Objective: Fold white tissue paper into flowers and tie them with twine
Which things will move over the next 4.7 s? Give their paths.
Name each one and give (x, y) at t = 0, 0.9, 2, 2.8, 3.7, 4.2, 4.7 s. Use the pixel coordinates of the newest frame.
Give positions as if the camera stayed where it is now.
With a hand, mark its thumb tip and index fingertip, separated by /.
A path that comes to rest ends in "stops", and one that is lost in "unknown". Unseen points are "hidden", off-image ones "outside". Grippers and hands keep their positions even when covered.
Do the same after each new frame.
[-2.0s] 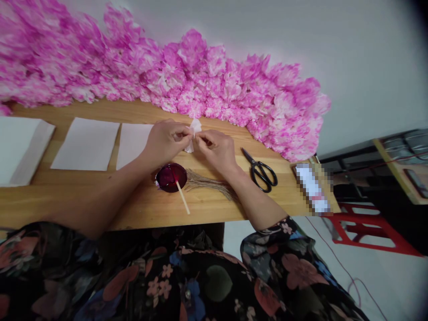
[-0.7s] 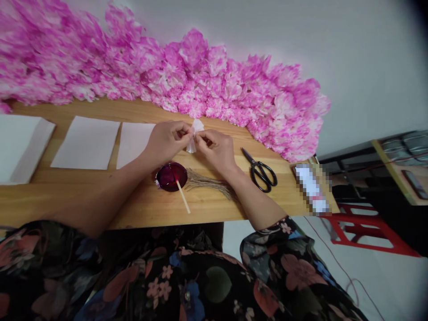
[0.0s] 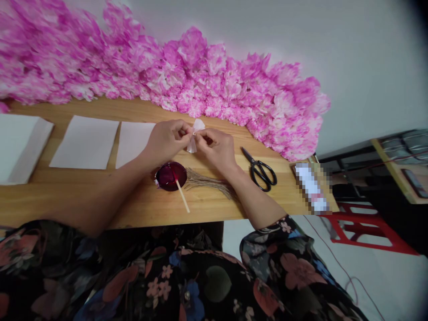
left hand: (189, 136)/(191, 138) (187, 127)/(184, 130) (185, 133)/(188, 131) (192, 132)/(193, 132) (193, 133)/(194, 136) (192, 134)/(191, 139) (193, 135)/(191, 140)
right hand: (197, 136)/(192, 141) (197, 130)/(198, 137) (260, 201)/(251, 189) (197, 134)/(202, 141) (198, 134)/(194, 140) (196, 137)/(193, 139) (195, 138)/(192, 139)

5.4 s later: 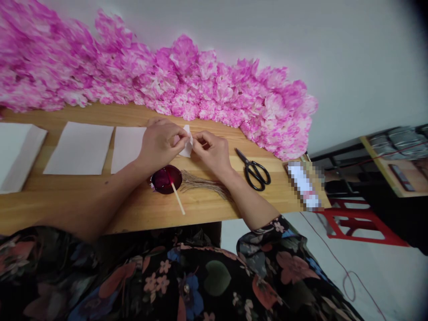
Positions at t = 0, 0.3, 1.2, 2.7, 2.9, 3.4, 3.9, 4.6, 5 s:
white tissue paper flower: (188, 140) (188, 139) (190, 140) (190, 145) (191, 138) (187, 131) (191, 129) (192, 136) (193, 138)
left hand: (185, 137)/(185, 141) (187, 138)/(186, 142) (186, 139)/(186, 141) (186, 138)/(186, 140) (185, 131)/(183, 131) (182, 136)/(179, 134) (177, 134)/(179, 133) (187, 138)/(186, 135) (189, 135)/(188, 137)
right hand: (191, 139)/(188, 142) (191, 140)/(190, 144) (191, 140)/(190, 145) (188, 134)/(190, 138) (192, 134)/(191, 137) (197, 132)/(193, 128) (223, 150)/(224, 166) (196, 135)/(196, 139) (188, 132)/(197, 143)

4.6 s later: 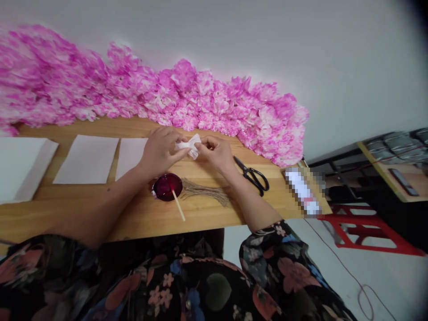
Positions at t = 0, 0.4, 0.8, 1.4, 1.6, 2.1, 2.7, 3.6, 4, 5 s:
left hand: (187, 148)/(186, 144) (189, 145)/(188, 147) (189, 148)/(189, 147) (187, 147)/(185, 149) (183, 145)/(183, 148) (184, 142)/(182, 138) (188, 149)/(186, 150) (188, 147)/(186, 159) (186, 142)/(188, 151) (184, 146)/(182, 152)
right hand: (195, 144)/(195, 148) (188, 142)/(197, 152) (189, 142)/(196, 154) (187, 145)/(188, 155) (189, 144)/(190, 152) (194, 143)/(191, 149) (186, 147)/(187, 147) (187, 146)/(189, 148) (204, 129)/(198, 139) (195, 138)/(197, 144)

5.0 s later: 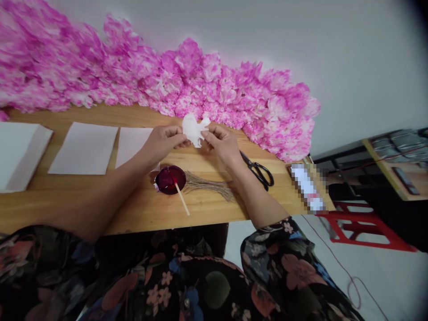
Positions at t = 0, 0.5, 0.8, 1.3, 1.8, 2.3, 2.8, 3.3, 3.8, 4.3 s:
right hand: (200, 128)/(201, 135) (201, 126)/(202, 135) (207, 121)/(202, 135) (195, 135)/(196, 139) (198, 128)/(198, 140) (196, 130)/(199, 142) (195, 132)/(198, 144) (197, 129)/(198, 144) (199, 129)/(207, 142) (196, 132)/(201, 141)

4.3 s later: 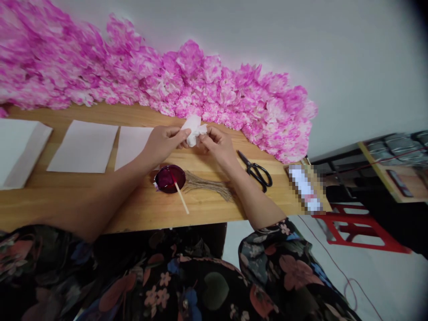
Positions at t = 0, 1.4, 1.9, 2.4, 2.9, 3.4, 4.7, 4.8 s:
white tissue paper flower: (194, 130) (183, 116) (187, 119) (188, 117) (189, 120) (188, 122) (193, 127) (193, 127)
left hand: (189, 131)/(188, 143) (178, 121)/(182, 132) (183, 121)/(186, 133) (182, 123)/(187, 131) (184, 129)/(188, 135) (184, 128)/(190, 136) (188, 138)/(192, 137) (189, 139)/(192, 138)
right hand: (196, 132)/(201, 141) (233, 202)/(252, 218) outside/(221, 276) (197, 164)/(206, 166) (194, 133)/(192, 127) (197, 133)/(193, 125) (198, 126)/(193, 141) (198, 126)/(193, 142)

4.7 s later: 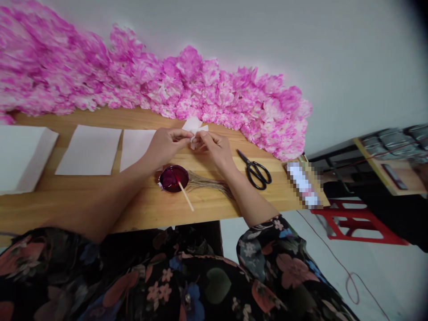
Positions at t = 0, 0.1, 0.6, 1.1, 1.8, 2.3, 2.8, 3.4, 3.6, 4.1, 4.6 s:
left hand: (190, 139)/(193, 138) (190, 140)/(194, 139) (191, 138)/(191, 144) (189, 137)/(188, 131) (191, 139)/(188, 139) (192, 141)/(191, 141) (191, 139)/(188, 139) (189, 126)/(187, 143) (191, 135)/(189, 145) (189, 135)/(189, 143) (189, 135)/(187, 142)
right hand: (200, 127)/(194, 142) (199, 127)/(195, 143) (192, 139)/(189, 145) (191, 141)/(186, 146) (193, 138)/(189, 147) (195, 132)/(195, 145) (196, 130)/(198, 145) (194, 132)/(196, 139) (191, 134)/(195, 140) (197, 129)/(200, 138) (196, 131)/(201, 136)

